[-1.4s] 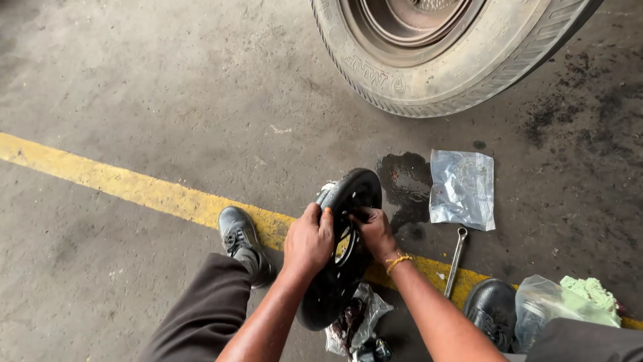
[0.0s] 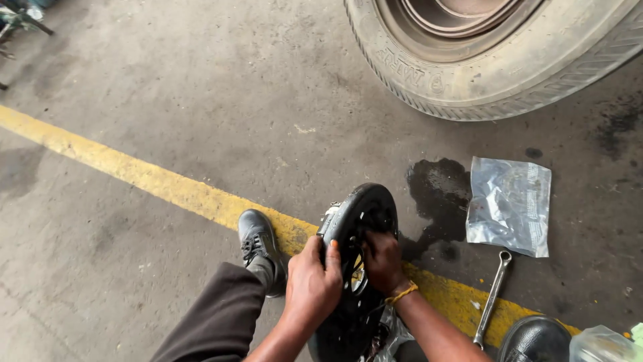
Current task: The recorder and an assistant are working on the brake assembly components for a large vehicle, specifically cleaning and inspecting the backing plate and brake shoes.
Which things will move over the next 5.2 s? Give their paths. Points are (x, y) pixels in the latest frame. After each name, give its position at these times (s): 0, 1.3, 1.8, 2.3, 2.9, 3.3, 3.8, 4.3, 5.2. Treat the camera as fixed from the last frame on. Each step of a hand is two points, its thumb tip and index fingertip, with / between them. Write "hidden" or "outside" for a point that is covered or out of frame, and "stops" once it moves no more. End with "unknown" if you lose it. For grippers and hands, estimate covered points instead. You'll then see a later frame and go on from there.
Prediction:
round black brake backing plate: (355, 271) (357, 274) (361, 266) (360, 265) (361, 266) (365, 274) (354, 295) (383, 254) (366, 320)
small open-ended spanner: hidden hidden hidden hidden hidden hidden (449, 285) (474, 308) (474, 308)
greasy dark brown rag: (378, 342) (378, 342) (378, 342) (378, 342) (378, 342) (378, 342) (378, 342) (378, 342) (447, 358)
left hand: (334, 242)/(326, 251) (342, 243)/(332, 254) (342, 245)/(332, 259) (342, 249)/(332, 261) (349, 252)/(338, 266) (353, 256)/(343, 267) (342, 238)/(329, 248) (395, 254)/(379, 232) (301, 264)/(274, 263)
right hand: (363, 243)/(362, 240) (358, 238)/(353, 237) (357, 244)/(359, 245) (355, 254)/(351, 252) (362, 252)/(352, 264) (365, 251)/(351, 263) (447, 298)/(451, 306) outside/(338, 353) (452, 315)/(441, 331)

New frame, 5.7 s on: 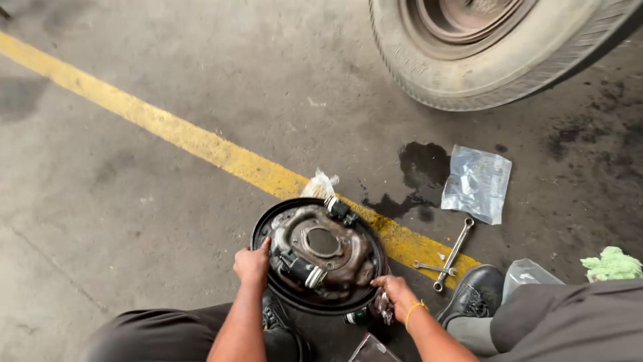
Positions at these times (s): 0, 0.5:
round black brake backing plate: (320, 255) (323, 237)
greasy dark brown rag: (384, 307) (366, 293)
left hand: (270, 237)/(254, 252) (263, 224)/(264, 241)
right hand: (372, 281)/(372, 285) (360, 274)/(363, 279)

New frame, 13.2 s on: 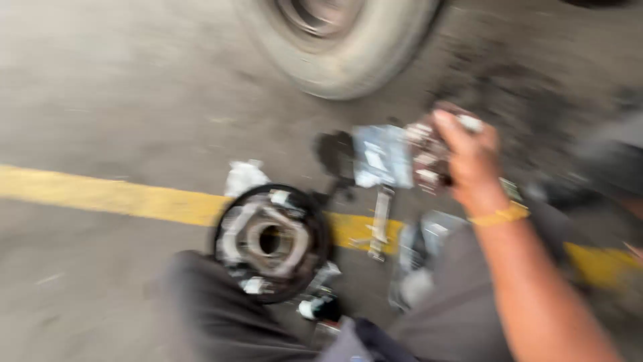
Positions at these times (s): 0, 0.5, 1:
greasy dark brown rag: (430, 153) (493, 143) (365, 189)
right hand: (440, 116)/(435, 116) (496, 101)/(492, 99) (394, 146)/(371, 156)

